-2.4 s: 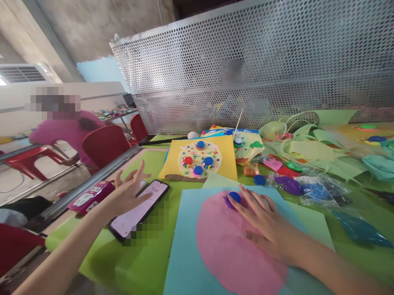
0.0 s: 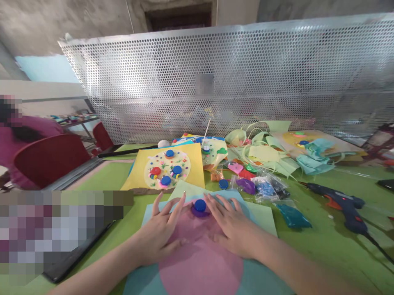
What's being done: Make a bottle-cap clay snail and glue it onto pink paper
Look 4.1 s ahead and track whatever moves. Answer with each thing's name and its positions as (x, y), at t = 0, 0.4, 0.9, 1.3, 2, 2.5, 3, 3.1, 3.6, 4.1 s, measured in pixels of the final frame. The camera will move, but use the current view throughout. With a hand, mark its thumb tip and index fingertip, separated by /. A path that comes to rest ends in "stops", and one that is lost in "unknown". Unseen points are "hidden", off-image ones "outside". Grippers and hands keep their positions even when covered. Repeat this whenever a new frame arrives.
left hand: (186, 237)/(187, 197) (188, 241)/(186, 197) (190, 246)/(188, 195) (190, 238)/(185, 193) (184, 225)/(183, 190) (191, 202)/(192, 177) (189, 202)/(193, 179) (190, 203)/(195, 181) (190, 202)/(197, 184) (187, 190)/(182, 171)

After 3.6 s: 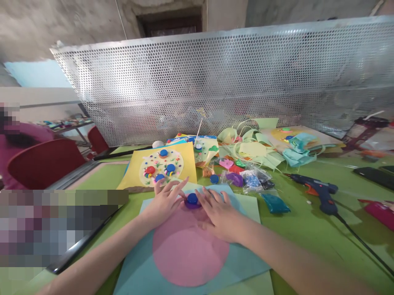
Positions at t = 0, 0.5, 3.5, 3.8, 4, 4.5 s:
blue paper with pink circle: (191, 240) (191, 240) (191, 240) (191, 240) (190, 227) (191, 233)
left hand: (182, 197)/(188, 180) (178, 185)/(174, 169) unknown
right hand: (196, 222)/(197, 192) (196, 223)/(197, 193) (194, 223)/(188, 193) (200, 231)/(190, 195) (209, 213)/(200, 186) (246, 180)/(247, 174)

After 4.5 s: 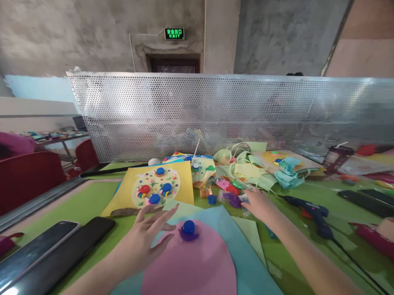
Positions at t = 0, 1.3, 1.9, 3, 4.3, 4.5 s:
small clear plastic clay bag: (246, 199) (186, 235) (189, 237) (186, 237) (190, 245) (190, 247)
blue paper with pink circle: (190, 264) (189, 278) stops
left hand: (167, 233)/(177, 207) (177, 224)/(169, 236) (178, 232)/(181, 190) (183, 229)/(169, 188) (190, 236)/(166, 188) (192, 236)/(165, 189)
right hand: (244, 201)/(245, 195) (207, 215)/(200, 225) (204, 214)/(202, 224) (200, 223)/(207, 236) (194, 240)/(205, 244) (193, 237)/(205, 255)

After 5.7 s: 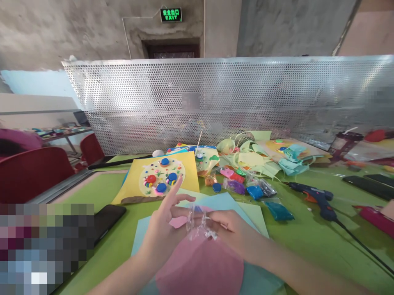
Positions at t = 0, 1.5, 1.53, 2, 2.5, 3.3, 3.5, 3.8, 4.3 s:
small clear plastic clay bag: (200, 225) (200, 222) (201, 222) (201, 221) (202, 220) (245, 181) (241, 183) stops
small white clay piece: hidden hidden hidden hidden hidden (190, 200) (197, 214) (200, 222) (200, 220)
left hand: (193, 214)/(179, 177) (195, 213)/(176, 177) (195, 214)/(177, 178) (198, 214)/(176, 180) (198, 214)/(176, 177) (191, 197)/(187, 185) (199, 214)/(199, 201) (196, 222)/(202, 200) (203, 222)/(205, 199)
right hand: (204, 220)/(208, 238) (201, 216)/(205, 223) (200, 218)/(206, 225) (206, 210)/(214, 224) (208, 216)/(215, 235) (245, 178)/(245, 177) (229, 189)/(224, 178) (200, 233)/(201, 235) (203, 220)/(201, 233)

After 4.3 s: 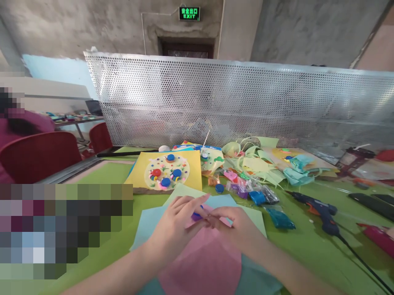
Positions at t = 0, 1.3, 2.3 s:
small white clay piece: (204, 216) (202, 203) (201, 208)
left hand: (206, 218)/(211, 196) (197, 203)/(186, 170) (196, 207)/(202, 189)
right hand: (207, 217)/(203, 229) (221, 196)/(215, 198) (208, 242)/(203, 254)

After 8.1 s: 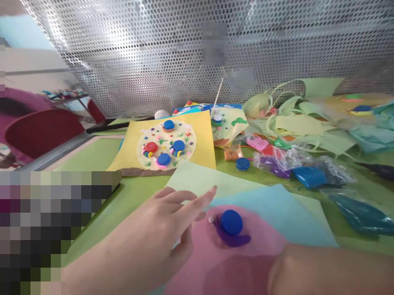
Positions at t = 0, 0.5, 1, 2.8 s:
left hand: (182, 224)/(218, 198) (184, 225)/(224, 188) (186, 202)/(204, 178) unknown

